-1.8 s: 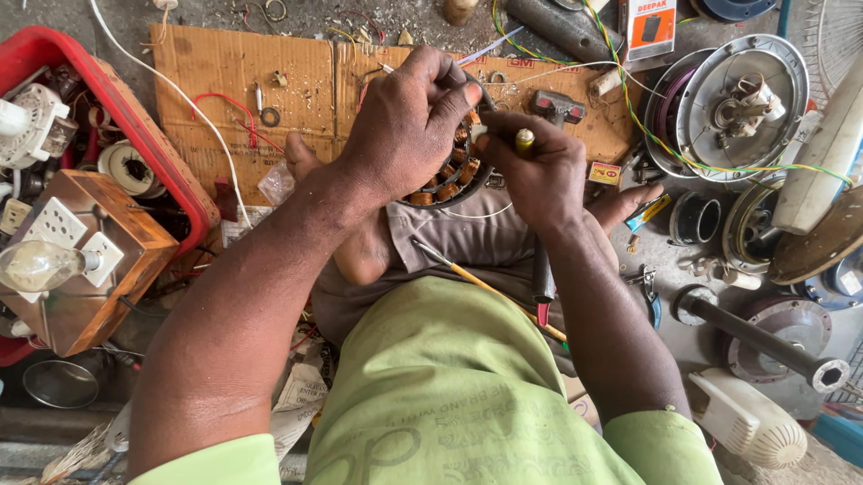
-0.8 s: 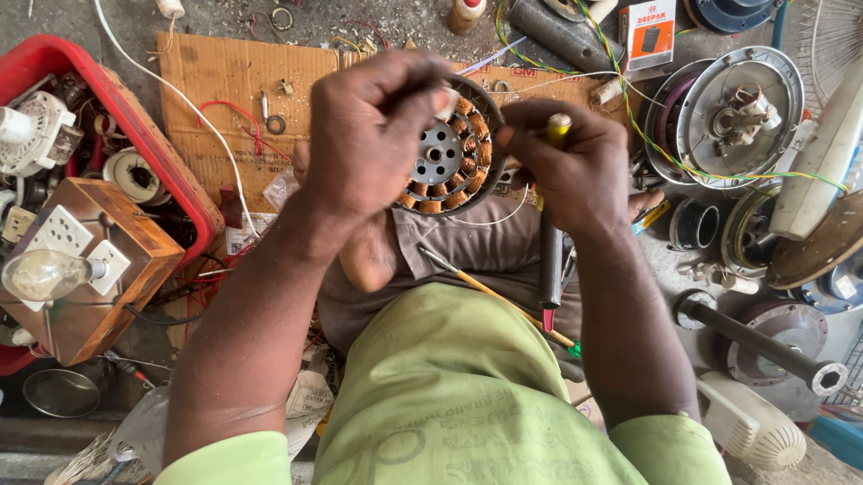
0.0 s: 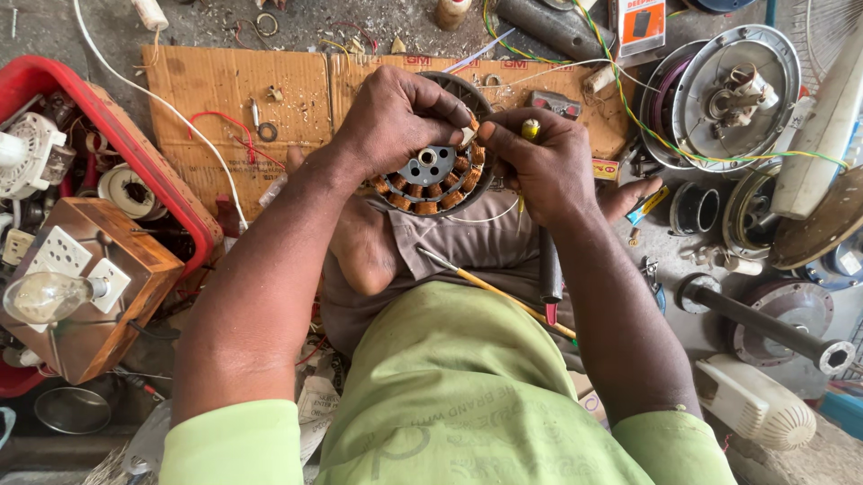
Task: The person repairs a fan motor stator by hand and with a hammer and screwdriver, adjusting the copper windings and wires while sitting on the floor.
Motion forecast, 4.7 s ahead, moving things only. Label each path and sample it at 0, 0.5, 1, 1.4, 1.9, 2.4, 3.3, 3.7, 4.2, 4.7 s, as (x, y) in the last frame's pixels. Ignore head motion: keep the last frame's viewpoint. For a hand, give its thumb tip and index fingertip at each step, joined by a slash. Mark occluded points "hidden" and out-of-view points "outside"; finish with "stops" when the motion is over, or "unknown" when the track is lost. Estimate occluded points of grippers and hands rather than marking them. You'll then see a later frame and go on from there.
small yellow screwdriver: (530, 131) (527, 126) (503, 127) (498, 126) (439, 127) (449, 141) (481, 165) (490, 139) (492, 155) (490, 162)
small folded whitish sandpaper piece: (467, 136) (468, 134) hidden hidden hidden hidden (435, 143) (425, 132) (434, 131) (438, 136)
left hand: (475, 132)/(479, 111) (476, 141)/(485, 117) (465, 147)/(468, 109) (457, 143)/(460, 107) (398, 129)/(409, 102) (400, 134)/(406, 119) (444, 128)/(447, 108) (450, 96)/(458, 82) (449, 102)/(463, 91) (445, 108)/(447, 101)
right hand: (475, 118)/(474, 118) (473, 118)/(479, 111) (454, 126)/(456, 121) (444, 113)/(444, 114) (398, 108)/(410, 90) (415, 134)/(416, 111) (435, 132)/(440, 133) (437, 114)/(444, 107) (435, 130)/(445, 115) (435, 140)/(438, 132)

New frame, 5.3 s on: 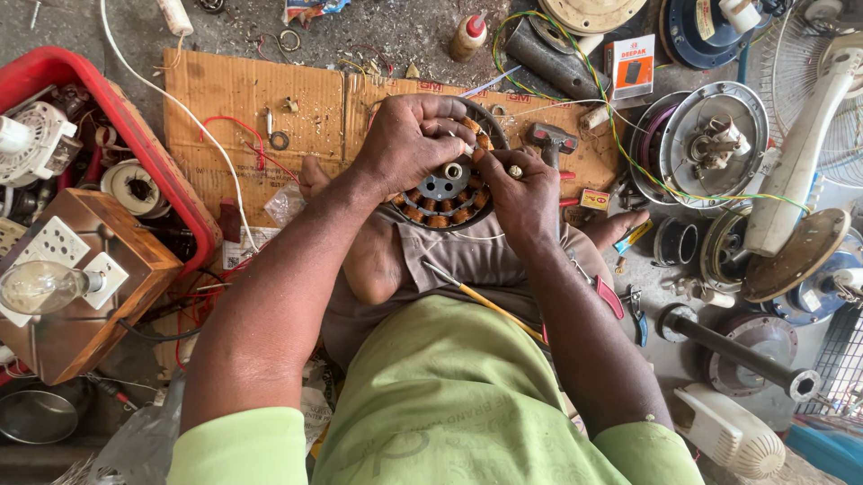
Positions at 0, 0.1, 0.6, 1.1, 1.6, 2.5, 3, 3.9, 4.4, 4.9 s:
small yellow screwdriver: (515, 172) (517, 174) (515, 170) (517, 162) (540, 163) (518, 183) (513, 183) (515, 176) (507, 148) (515, 172)
left hand: (476, 135)/(482, 97) (477, 134)/(482, 96) (483, 133)/(485, 94) (483, 128)/(482, 123) (479, 118)/(477, 120) (476, 116)/(471, 115) (473, 113)/(469, 111) (479, 125)/(466, 120) (486, 140)/(484, 121) (478, 133)/(477, 127)
right hand: (469, 139)/(472, 143) (467, 141)/(471, 141) (470, 152)/(470, 127) (463, 138)/(466, 119) (484, 131)/(492, 114) (471, 154)/(475, 137) (467, 153)/(470, 136) (461, 150)/(472, 138) (459, 142)/(465, 118) (459, 140)/(471, 127)

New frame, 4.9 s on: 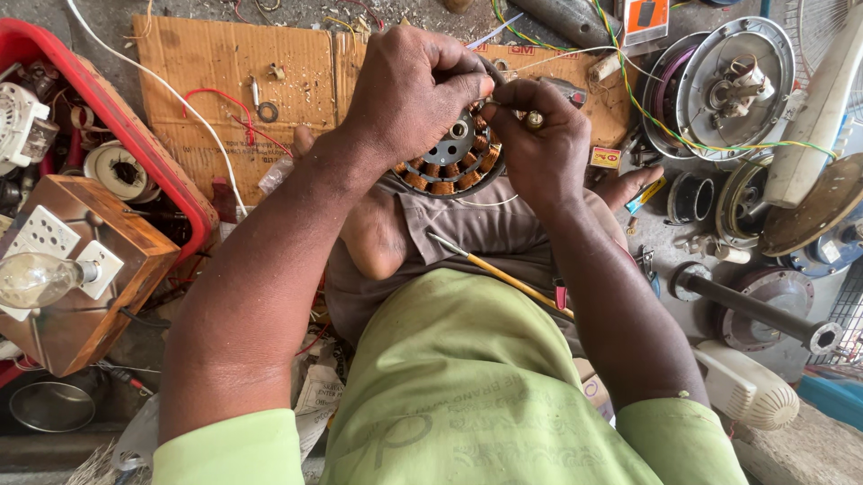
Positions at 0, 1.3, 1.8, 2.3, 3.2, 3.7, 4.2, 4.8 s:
small yellow screwdriver: (533, 120) (548, 119) (554, 107) (548, 105) (548, 92) (543, 110) (534, 126) (517, 136)
left hand: (491, 77)/(489, 72) (505, 69)/(495, 83) (513, 69)/(499, 77) (516, 76)/(501, 77) (523, 69)/(510, 75) (524, 73)/(503, 83) (529, 74)/(508, 82) (536, 74)/(511, 83)
right hand: (470, 87)/(483, 71) (489, 103)/(491, 82) (498, 96)/(505, 61) (497, 92)/(495, 74) (499, 97)/(496, 81) (492, 103)/(491, 89) (486, 113)/(479, 98) (470, 118)/(465, 100)

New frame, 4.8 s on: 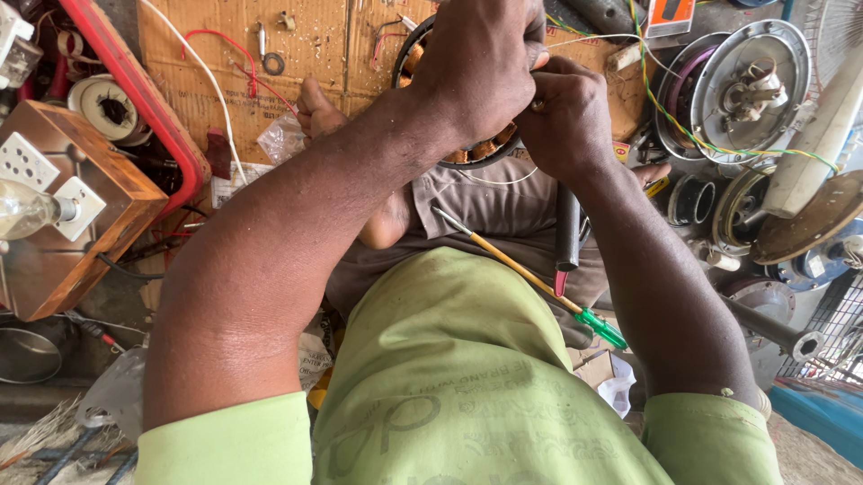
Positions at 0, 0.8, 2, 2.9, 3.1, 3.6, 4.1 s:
fan stator with copper windings: (479, 145) (479, 145) (467, 90) stops
small yellow screwdriver: (538, 105) (549, 94) stops
left hand: (566, 40)/(541, 46) (563, 42)/(539, 38) (494, 89)/outside (495, 79)/(446, 0) stops

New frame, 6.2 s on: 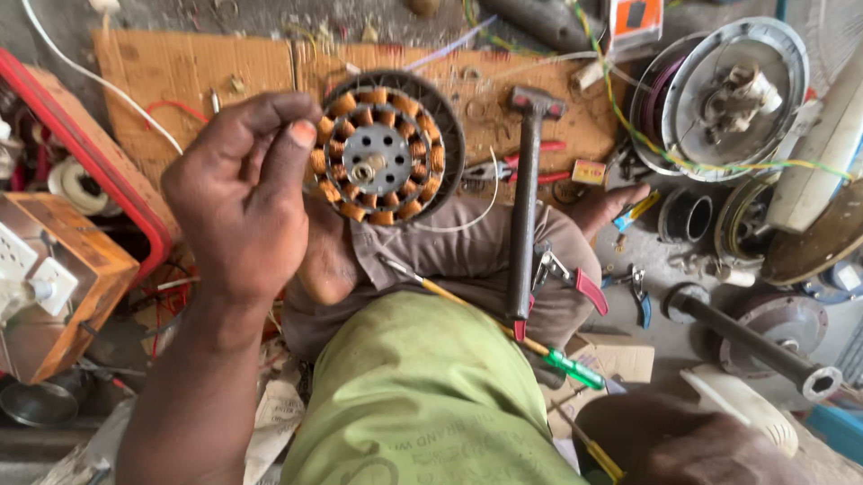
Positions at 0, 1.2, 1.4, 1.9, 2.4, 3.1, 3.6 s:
small yellow screwdriver: hidden hidden hidden (501, 323) (571, 149) (480, 146) (480, 146)
red-handled wire stripper: (564, 276) (564, 276) (564, 276) (564, 276) (564, 276) (584, 320) (578, 303)
thin white lead wire: (472, 220) (472, 220) (472, 220) (463, 279) (384, 264) (379, 253) (381, 269)
left hand: (304, 124)/(302, 104) (371, 189)/(369, 163) (371, 202)/(363, 158) (443, 313)/(442, 292) (365, 297)/(362, 288) (351, 292)/(365, 274) (345, 288)/(364, 270)

